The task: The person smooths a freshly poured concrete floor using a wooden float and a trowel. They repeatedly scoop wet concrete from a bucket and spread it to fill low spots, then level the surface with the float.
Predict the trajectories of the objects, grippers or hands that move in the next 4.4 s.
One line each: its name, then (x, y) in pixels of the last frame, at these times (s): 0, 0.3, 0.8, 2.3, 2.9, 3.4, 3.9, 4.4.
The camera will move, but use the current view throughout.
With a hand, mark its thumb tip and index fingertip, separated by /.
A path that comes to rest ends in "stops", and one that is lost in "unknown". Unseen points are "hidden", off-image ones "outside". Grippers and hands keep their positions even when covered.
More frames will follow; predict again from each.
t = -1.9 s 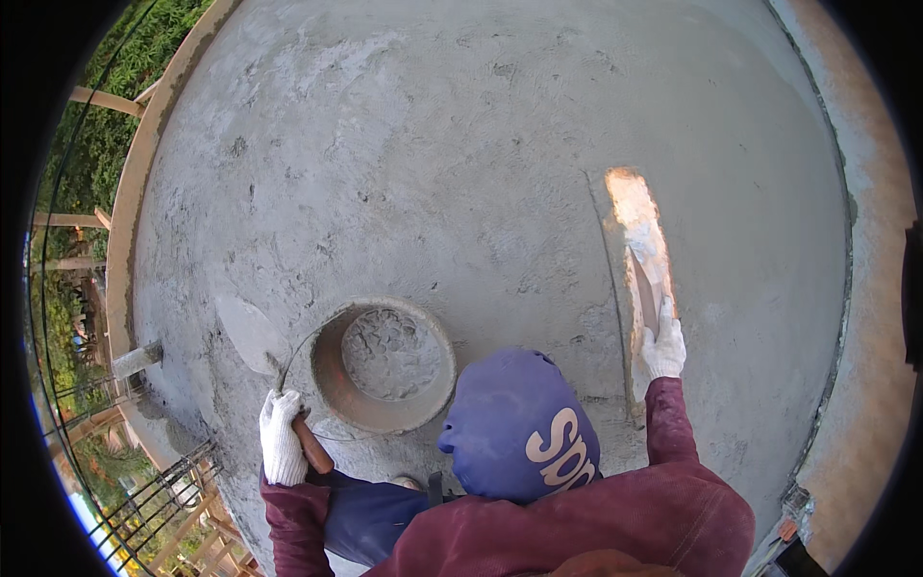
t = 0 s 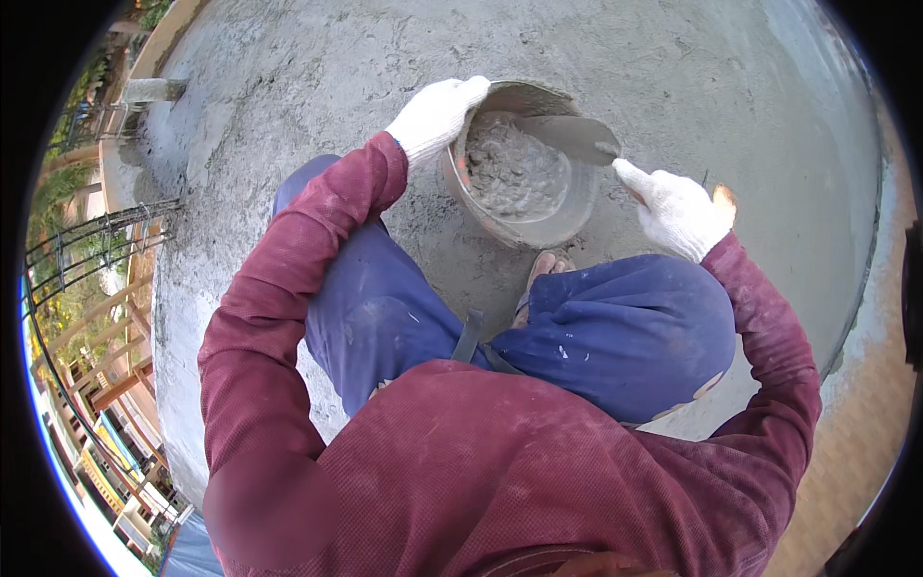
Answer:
round bucket of wet concrete: (522, 163) (529, 171) (536, 181) (469, 157) (462, 161) (479, 160) (479, 156) (474, 161)
pointed metal trowel with wooden handle: (588, 143) (599, 179) (590, 214) (723, 85) (727, 81) (750, 141) (780, 180) (758, 156)
left hand: (482, 82)/(478, 104) (498, 98)/(487, 101) (519, 112)/(520, 106) (405, 88)/(411, 97) (390, 100)/(394, 112) (412, 97)/(421, 106) (428, 88)/(440, 103) (356, 106)/(369, 112)
right hand: (652, 198)/(626, 163) (654, 216)/(631, 186) (626, 250)/(611, 221) (729, 118)/(733, 94) (741, 99)/(741, 101) (752, 156)/(762, 160) (775, 209)/(775, 212) (755, 172)/(753, 176)

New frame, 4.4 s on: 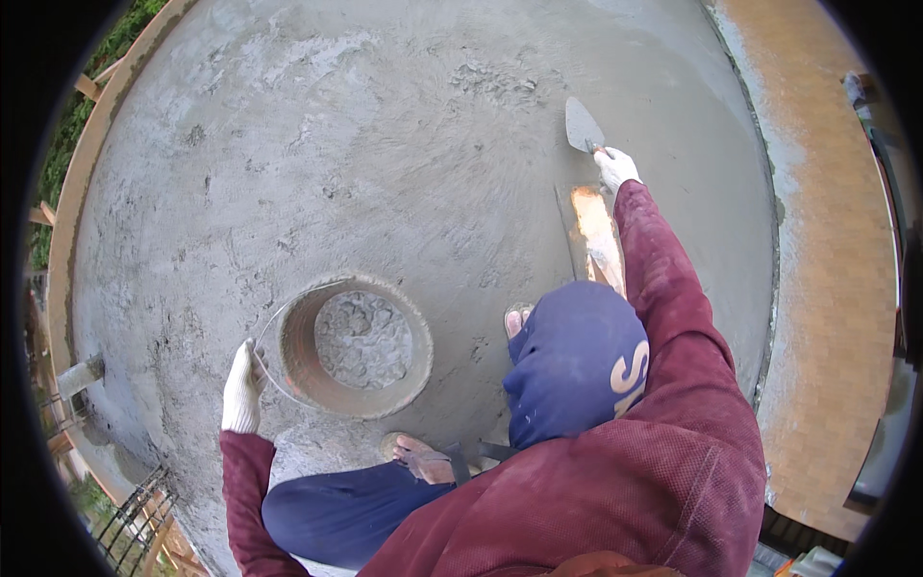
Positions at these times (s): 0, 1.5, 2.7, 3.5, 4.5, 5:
pointed metal trowel with wooden handle: (587, 133) (561, 121) (533, 152) (514, 225) (347, 159) (300, 213)
long wooden float: (594, 242) (594, 242) (594, 242) (594, 242) (600, 257) (479, 110)
left hand: (241, 350)/(253, 341) (186, 405)/(185, 379) (330, 458)/(319, 435) (226, 418)/(243, 378) (378, 168)/(373, 184) (331, 248)/(335, 259)
right hand: (593, 151)/(594, 153) (589, 141)/(581, 131) (547, 173)/(543, 169) (561, 247)/(536, 210) (600, 324)/(619, 293) (489, 110)/(486, 81)

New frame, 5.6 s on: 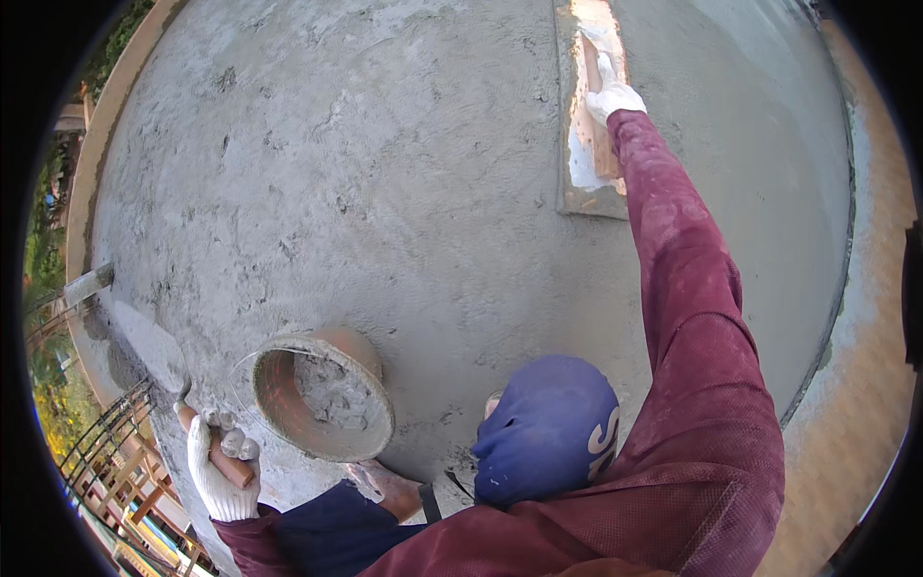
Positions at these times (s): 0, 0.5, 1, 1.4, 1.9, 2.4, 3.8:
pointed metal trowel with wooden handle: (163, 368) (185, 409) (187, 396) (196, 371) (200, 353) (198, 360) (127, 349)
long wooden float: (593, 101) (592, 142) (619, 134) (540, 165) (561, 120) (607, 147) (652, 370)
left hand: (195, 425)/(205, 415) (237, 472)/(242, 451) (233, 470)/(236, 449) (235, 450)/(243, 431) (239, 432)/(246, 413) (229, 442)/(238, 424) (168, 400)/(164, 360)
right hand: (592, 104)/(600, 63) (598, 142)/(609, 96) (613, 138)/(629, 96) (550, 160)/(553, 107) (573, 128)/(566, 80) (617, 157)/(632, 119) (645, 380)/(682, 363)

